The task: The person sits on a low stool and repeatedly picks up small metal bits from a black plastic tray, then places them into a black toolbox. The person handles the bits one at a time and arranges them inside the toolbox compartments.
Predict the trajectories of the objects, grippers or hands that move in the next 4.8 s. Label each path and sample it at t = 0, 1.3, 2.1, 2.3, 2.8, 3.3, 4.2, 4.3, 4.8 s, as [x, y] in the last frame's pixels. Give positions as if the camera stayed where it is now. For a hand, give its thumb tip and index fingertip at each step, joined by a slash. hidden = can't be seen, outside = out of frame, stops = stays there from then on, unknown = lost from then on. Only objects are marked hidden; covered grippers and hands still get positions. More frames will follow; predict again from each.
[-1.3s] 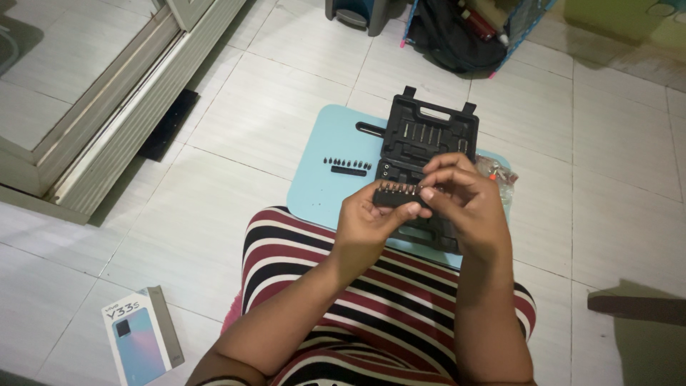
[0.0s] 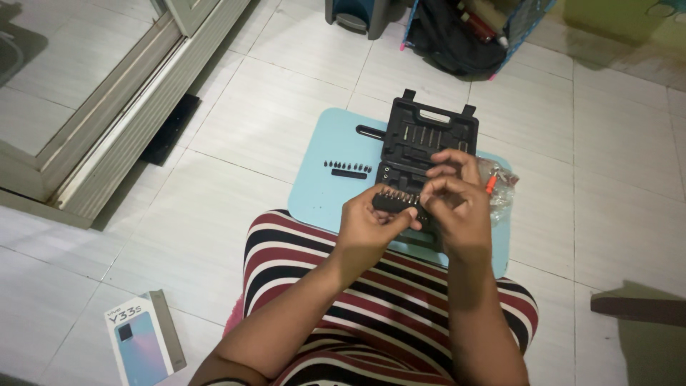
black bit holder strip with bits: [399, 205] [409, 221] [401, 207] [400, 207] [406, 203] [406, 202] [401, 203] stops
small metal screwdriver bit: [418, 200] [456, 187] [420, 203] [419, 203] hidden hidden [425, 196] [423, 197] [419, 201]
left hand: [412, 211]/[411, 205] [416, 225]/[417, 221] [415, 212]/[415, 204] [415, 213]/[416, 204] [416, 209]/[414, 198] [416, 206]/[415, 197] [412, 210]/[409, 202] [418, 212]/[416, 202] [416, 212]/[415, 202]
right hand: [424, 196]/[423, 197] [462, 175]/[460, 175] [426, 205]/[426, 198] [425, 205]/[424, 199] [442, 176]/[425, 180] [439, 179]/[427, 183] [433, 184]/[430, 187] [428, 184]/[426, 187] [425, 196]/[423, 197]

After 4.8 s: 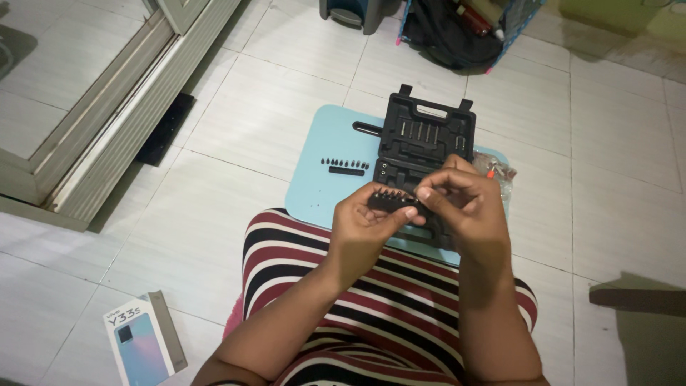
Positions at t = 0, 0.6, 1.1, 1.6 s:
left hand: [411, 209]/[411, 199] [413, 208]/[414, 197] [419, 211]/[423, 208] [417, 216]/[421, 205]
right hand: [420, 192]/[418, 194] [418, 193]/[416, 182] [430, 181]/[430, 182] [429, 193]/[427, 193]

